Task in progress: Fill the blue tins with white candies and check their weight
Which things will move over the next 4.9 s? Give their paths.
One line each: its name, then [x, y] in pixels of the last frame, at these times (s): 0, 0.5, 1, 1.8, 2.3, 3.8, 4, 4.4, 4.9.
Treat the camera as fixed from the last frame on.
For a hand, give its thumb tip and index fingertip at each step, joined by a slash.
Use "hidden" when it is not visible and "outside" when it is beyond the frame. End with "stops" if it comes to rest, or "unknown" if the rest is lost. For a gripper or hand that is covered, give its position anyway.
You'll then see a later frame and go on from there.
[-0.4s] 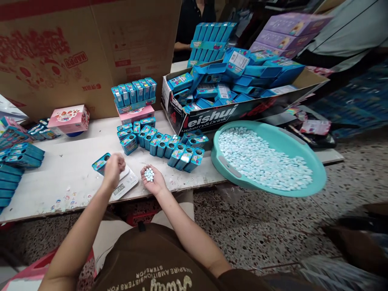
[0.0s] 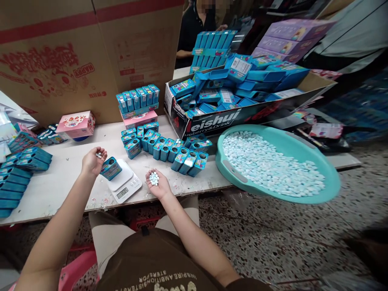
handful of white candies: [154, 178] [155, 178] [155, 179] [156, 179] hidden [156, 183] [160, 183] [169, 184] [170, 184]
left hand: [99, 149]/[98, 148] [110, 152]/[114, 149] [112, 154]/[117, 151] [112, 158]/[114, 153] [82, 193]/[82, 189] [109, 164]/[110, 164] [101, 168]/[101, 165] [93, 172]/[92, 169] [93, 174]/[94, 172]

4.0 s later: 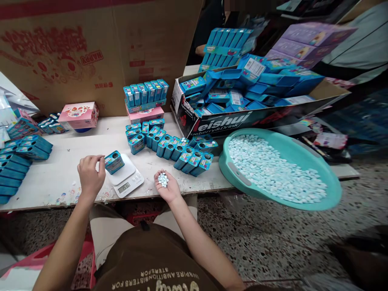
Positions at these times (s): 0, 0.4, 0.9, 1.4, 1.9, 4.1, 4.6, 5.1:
blue candy tin: [114, 162] [114, 162] [114, 162] [114, 162] [114, 162] [4, 151] hidden hidden
handful of white candies: [163, 180] [171, 181] [173, 182] [161, 184] [160, 184] hidden hidden [153, 179]
left hand: [105, 160]/[105, 157] [96, 164]/[96, 161] [96, 166]/[97, 164] [114, 176]/[114, 172] [144, 196]/[146, 193] [9, 151]/[9, 148] [17, 143]/[27, 147] [37, 144]/[39, 142]

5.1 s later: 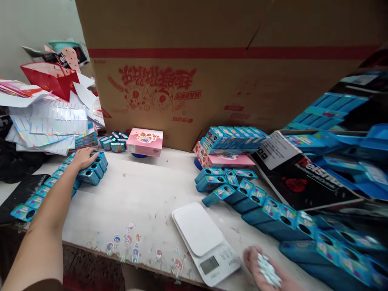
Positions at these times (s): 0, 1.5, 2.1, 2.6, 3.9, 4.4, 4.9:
blue candy tin: [219, 195] [235, 190] [221, 226] [220, 224] [220, 224] [220, 224] [206, 221]
handful of white candies: [268, 270] outside outside outside outside [244, 207] [234, 203]
left hand: [99, 154]/[98, 152] [236, 200]/[237, 188] [228, 232]/[221, 215] [211, 234]/[195, 210] outside/[248, 281] [248, 284]/[243, 271] [215, 234]/[198, 215]
right hand: [256, 260]/[256, 245] [305, 275]/[316, 276] [308, 278]/[317, 277] [304, 273]/[313, 274] [298, 277]/[306, 276] [246, 197]/[254, 200] unknown

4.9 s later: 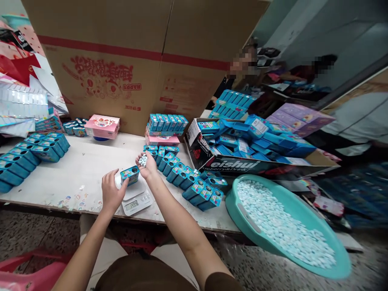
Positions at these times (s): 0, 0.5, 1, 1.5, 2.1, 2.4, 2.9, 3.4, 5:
handful of white candies: [146, 163] [139, 161] [138, 161] [138, 162] [146, 161] [155, 168] [159, 169] [163, 176] hidden
left hand: [127, 179]/[120, 170] [120, 184]/[115, 178] [116, 188]/[113, 183] [115, 189]/[113, 185] [113, 190]/[112, 185] [115, 189]/[113, 185] [115, 188]/[114, 184] [118, 186]/[114, 181] [142, 175]/[133, 168]

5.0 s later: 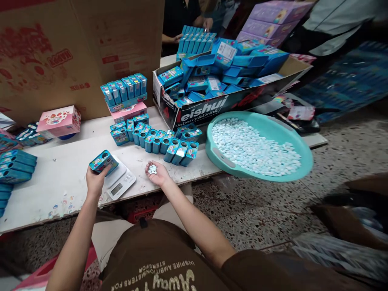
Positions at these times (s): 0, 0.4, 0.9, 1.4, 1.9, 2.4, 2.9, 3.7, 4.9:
blue candy tin: [103, 163] [103, 167] [104, 167] [104, 167] [133, 158] [137, 159] [137, 158] [101, 162] [104, 167]
handful of white candies: hidden [154, 171] [154, 172] [154, 173] [148, 166] [145, 162] [146, 161] hidden [148, 167]
left hand: [111, 165]/[102, 162] [102, 174]/[88, 167] [79, 200]/[72, 198] [90, 192]/[80, 187] [123, 163]/[128, 153] [129, 159]/[139, 154] [130, 160]/[139, 155] [108, 165]/[100, 162] [78, 193]/[78, 187]

